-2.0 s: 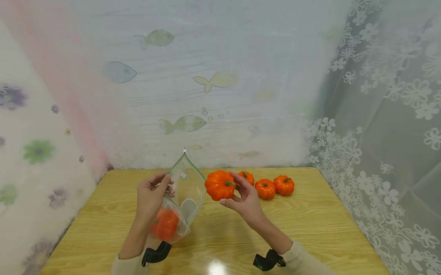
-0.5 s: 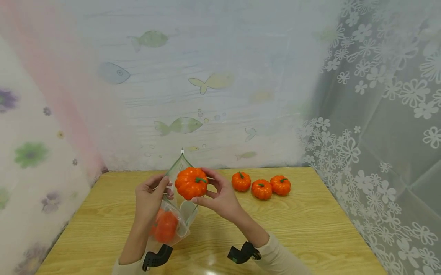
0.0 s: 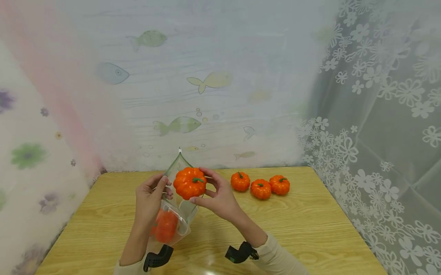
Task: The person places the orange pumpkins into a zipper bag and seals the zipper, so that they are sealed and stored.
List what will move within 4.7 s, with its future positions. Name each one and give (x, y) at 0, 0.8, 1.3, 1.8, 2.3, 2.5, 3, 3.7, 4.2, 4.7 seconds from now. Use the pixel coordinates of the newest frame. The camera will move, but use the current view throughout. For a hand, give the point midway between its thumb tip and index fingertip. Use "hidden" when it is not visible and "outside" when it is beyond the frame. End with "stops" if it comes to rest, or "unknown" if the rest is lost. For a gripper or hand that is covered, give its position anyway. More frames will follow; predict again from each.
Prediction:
clear zipper bag: (176, 206) (178, 205) (177, 200) (180, 200) (182, 201) (180, 202) (179, 209) (185, 223) (185, 227) (185, 230)
small orange pumpkin: (189, 183) (191, 179) (187, 202) (186, 204) (186, 205) (185, 206) (183, 213) (189, 226) (191, 230) (191, 233)
left hand: (166, 177) (169, 175) (169, 174) (169, 177) (168, 180) (166, 180) (162, 187) (165, 202) (165, 207) (164, 210)
right hand: (192, 183) (191, 178) (188, 181) (204, 176) (237, 184) (250, 187) (275, 189) (289, 191) stops

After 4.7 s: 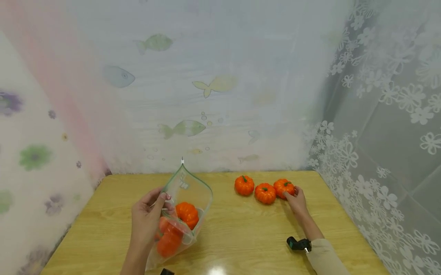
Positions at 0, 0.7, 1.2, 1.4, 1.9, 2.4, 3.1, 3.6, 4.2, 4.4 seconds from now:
small orange pumpkin: (187, 215) (185, 218) (185, 219) (186, 220) (185, 221) (184, 224) (184, 222) (188, 220) (188, 216) (190, 215)
small orange pumpkin: (284, 189) (285, 188) (286, 184) (279, 182) (250, 189) (229, 193) (202, 195) (197, 195) (195, 191) (197, 190)
left hand: (164, 191) (162, 194) (163, 194) (163, 195) (161, 197) (161, 200) (164, 195) (169, 193) (173, 187) (176, 185)
right hand: (288, 188) (290, 187) (291, 184) (285, 182) (255, 190) (234, 194) (208, 193) (201, 192) (197, 187) (199, 187)

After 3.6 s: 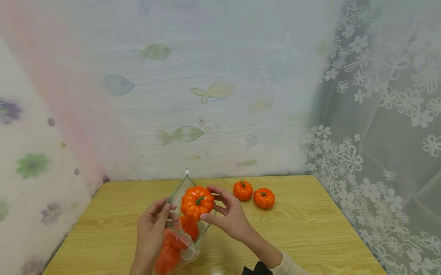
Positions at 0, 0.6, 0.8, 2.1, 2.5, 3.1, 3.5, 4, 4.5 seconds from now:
clear zipper bag: (182, 227) (181, 226) (182, 226) (190, 216) (189, 215) (186, 214) (185, 214) (183, 201) (179, 204)
small orange pumpkin: (189, 228) (189, 224) (191, 222) (199, 215) (199, 214) (195, 212) (193, 211) (190, 210) (187, 212)
small orange pumpkin: (197, 202) (195, 198) (197, 197) (202, 192) (200, 190) (194, 191) (192, 193) (183, 191) (178, 193)
left hand: (169, 201) (173, 194) (176, 192) (187, 184) (187, 181) (182, 180) (181, 179) (169, 173) (160, 176)
right hand: (202, 199) (198, 194) (199, 194) (196, 192) (194, 190) (192, 189) (190, 192) (226, 175) (264, 188)

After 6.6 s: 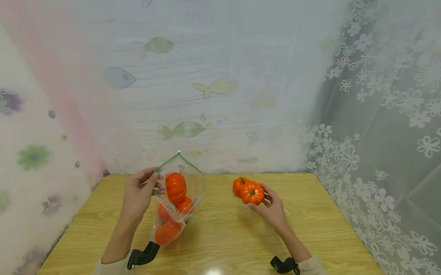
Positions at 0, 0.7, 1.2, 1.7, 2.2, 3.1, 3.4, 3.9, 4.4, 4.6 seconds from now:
clear zipper bag: (177, 197) (178, 197) (177, 200) (176, 202) (175, 203) (173, 204) (173, 203) (174, 204) (172, 201) (175, 209)
small orange pumpkin: (252, 193) (228, 187) (204, 180) (190, 181) (194, 185) (186, 189) (187, 190) (190, 194) (186, 188) (193, 198)
left hand: (158, 172) (160, 172) (161, 174) (162, 173) (165, 173) (170, 170) (169, 170) (173, 171) (170, 167) (172, 174)
right hand: (253, 193) (230, 188) (205, 179) (191, 180) (192, 185) (185, 187) (185, 189) (186, 192) (183, 186) (188, 190)

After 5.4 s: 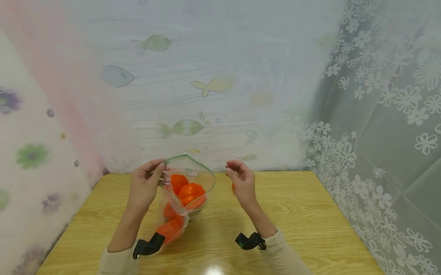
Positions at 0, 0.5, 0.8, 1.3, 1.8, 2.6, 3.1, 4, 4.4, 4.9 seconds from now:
clear zipper bag: (183, 196) (179, 199) (176, 200) (173, 200) (174, 201) (175, 201) (175, 200) (172, 204) (170, 205) (168, 203)
small orange pumpkin: (179, 184) (174, 187) (171, 189) (167, 190) (169, 190) (170, 190) (170, 190) hidden hidden hidden
small orange pumpkin: (192, 196) (187, 200) (186, 201) (182, 200) (184, 201) stops
small orange pumpkin: (235, 187) (235, 187) (241, 185) (239, 185) (242, 184) (234, 172) (207, 172) (169, 181) stops
left hand: (165, 163) (157, 169) (151, 173) (146, 174) (149, 174) (150, 173) (151, 173) (156, 170) (161, 169) (164, 167)
right hand: (224, 167) (249, 179) (248, 184) (244, 184) (246, 183) (241, 171) (221, 167) (184, 176) (181, 180) (178, 178)

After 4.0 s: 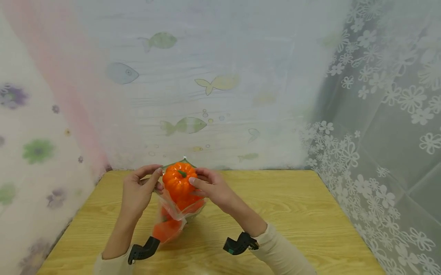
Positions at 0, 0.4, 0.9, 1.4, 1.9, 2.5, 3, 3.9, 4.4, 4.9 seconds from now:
clear zipper bag: (176, 204) (175, 204) (173, 203) (175, 202) (174, 199) (175, 204) (178, 201) (176, 200) (176, 201) (181, 196)
small orange pumpkin: (181, 180) (182, 185) (181, 183) (183, 182) (179, 181) (180, 188) (174, 189) (170, 187) (168, 187) (171, 184)
left hand: (160, 169) (165, 168) (169, 166) (173, 167) (173, 165) (171, 168) (170, 169) (168, 167) (167, 165) (154, 168)
right hand: (189, 175) (186, 179) (183, 177) (180, 179) (178, 181) (184, 185) (201, 165) (189, 168) (193, 174) (200, 164)

